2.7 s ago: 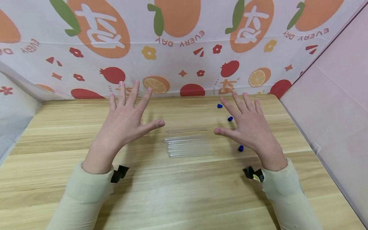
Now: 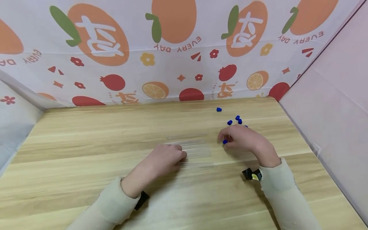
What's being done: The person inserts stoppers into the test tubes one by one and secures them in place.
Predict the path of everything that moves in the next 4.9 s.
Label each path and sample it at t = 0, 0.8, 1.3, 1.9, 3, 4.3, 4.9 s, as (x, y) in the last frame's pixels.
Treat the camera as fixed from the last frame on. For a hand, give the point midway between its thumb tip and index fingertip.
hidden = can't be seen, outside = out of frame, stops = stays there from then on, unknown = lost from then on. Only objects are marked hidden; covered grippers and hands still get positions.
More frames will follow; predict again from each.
clear test tube: (193, 166) (198, 145) (202, 160) (201, 129) (199, 135) (198, 140) (197, 142)
blue stopper: (225, 142) (217, 123) (218, 119) (224, 115) (217, 114) (211, 115) (210, 118)
left hand: (170, 165) (176, 154) (181, 151) (173, 139) (186, 145) (191, 146) (192, 147)
right hand: (213, 144) (206, 124) (210, 119) (215, 113) (211, 111) (204, 114) (205, 118)

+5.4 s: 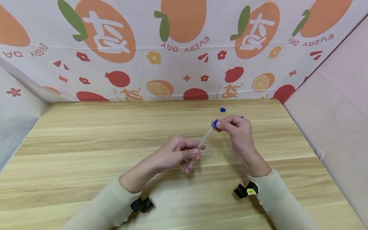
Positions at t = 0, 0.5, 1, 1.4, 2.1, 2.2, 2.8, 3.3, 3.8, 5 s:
clear test tube: (200, 146) (199, 148) (200, 144) (199, 144) (197, 144) (198, 144) (196, 144) (187, 133) (180, 126) (167, 119)
blue stopper: (215, 124) (215, 127) (216, 119) (217, 119) (214, 122) (214, 121) (212, 122) (205, 113) (193, 105) (168, 96)
left hand: (194, 152) (194, 154) (195, 148) (194, 145) (192, 147) (193, 147) (191, 147) (181, 134) (171, 125) (156, 114)
right hand: (209, 124) (210, 128) (209, 116) (211, 118) (208, 121) (208, 120) (202, 120) (196, 117) (185, 114) (162, 115)

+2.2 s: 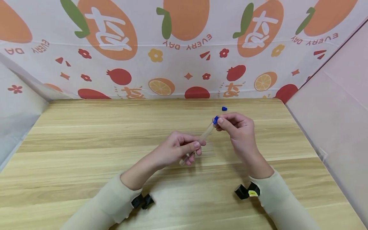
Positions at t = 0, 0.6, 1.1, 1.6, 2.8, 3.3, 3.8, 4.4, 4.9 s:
clear test tube: (199, 142) (197, 143) (188, 132) (181, 124) (168, 118) stops
blue stopper: (216, 120) (213, 121) (207, 112) (195, 103) (169, 94) (170, 96) (169, 100) (169, 104) (170, 103)
left hand: (194, 146) (192, 146) (182, 132) (172, 124) (157, 112) (155, 113) (156, 114) (157, 115) (160, 117)
right hand: (209, 119) (204, 119) (198, 115) (187, 113) (163, 113) (163, 113) (162, 116) stops

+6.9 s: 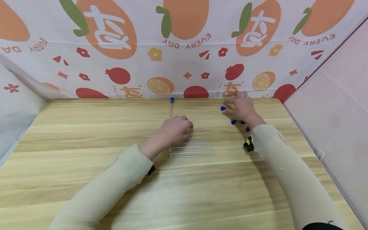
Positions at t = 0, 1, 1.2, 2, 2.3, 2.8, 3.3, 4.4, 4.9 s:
clear test tube: (194, 130) (192, 131) (193, 131) (188, 121) (187, 123) (191, 131) (193, 130) stops
blue stopper: (223, 108) (223, 108) (223, 108) (219, 104) (214, 99) (205, 105) (209, 99) (206, 100) (204, 99)
left hand: (182, 132) (176, 131) (176, 130) (175, 127) (177, 127) (180, 133) (183, 133) (184, 132) (186, 130)
right hand: (215, 106) (213, 110) (214, 110) (209, 104) (204, 101) (195, 103) (199, 102) (197, 99) (198, 99)

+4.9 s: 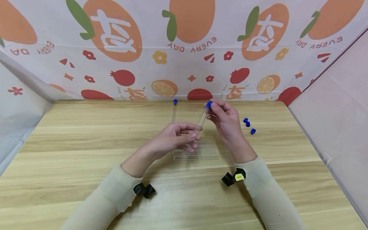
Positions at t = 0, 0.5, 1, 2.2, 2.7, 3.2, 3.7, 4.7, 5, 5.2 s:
clear test tube: (197, 132) (193, 134) (190, 132) (192, 133) (191, 133) (191, 133) (194, 134) (186, 125) stops
blue stopper: (209, 105) (206, 108) (205, 109) (205, 111) (204, 112) (205, 116) (207, 113) (190, 101) (186, 99) (186, 98)
left hand: (190, 133) (189, 134) (186, 132) (188, 135) (187, 135) (186, 134) (188, 134) (177, 122) (175, 119) (175, 119)
right hand: (202, 102) (199, 107) (198, 108) (199, 111) (197, 112) (197, 112) (199, 108) (186, 116) (181, 120) (181, 121)

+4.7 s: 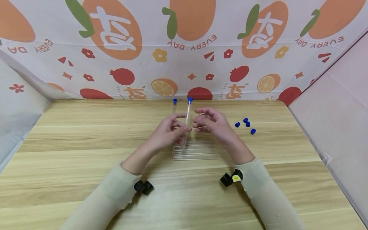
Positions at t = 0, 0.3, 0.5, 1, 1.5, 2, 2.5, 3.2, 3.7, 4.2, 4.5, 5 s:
clear test tube: (187, 123) (186, 121) (187, 120) (189, 119) (188, 123) (190, 122) (189, 120) (188, 120) (187, 117) stops
blue stopper: (190, 100) (186, 98) (187, 96) (188, 97) (186, 106) (193, 106) (190, 103) (189, 102) (188, 100) stops
left hand: (178, 121) (176, 118) (176, 117) (177, 118) (178, 117) (179, 118) (181, 119) (181, 121) (180, 119) (179, 118) (180, 116) (181, 131)
right hand: (187, 114) (181, 119) (181, 120) (182, 120) (181, 120) (180, 122) (181, 121) (180, 122) (179, 122) (177, 122) (182, 119) (202, 115)

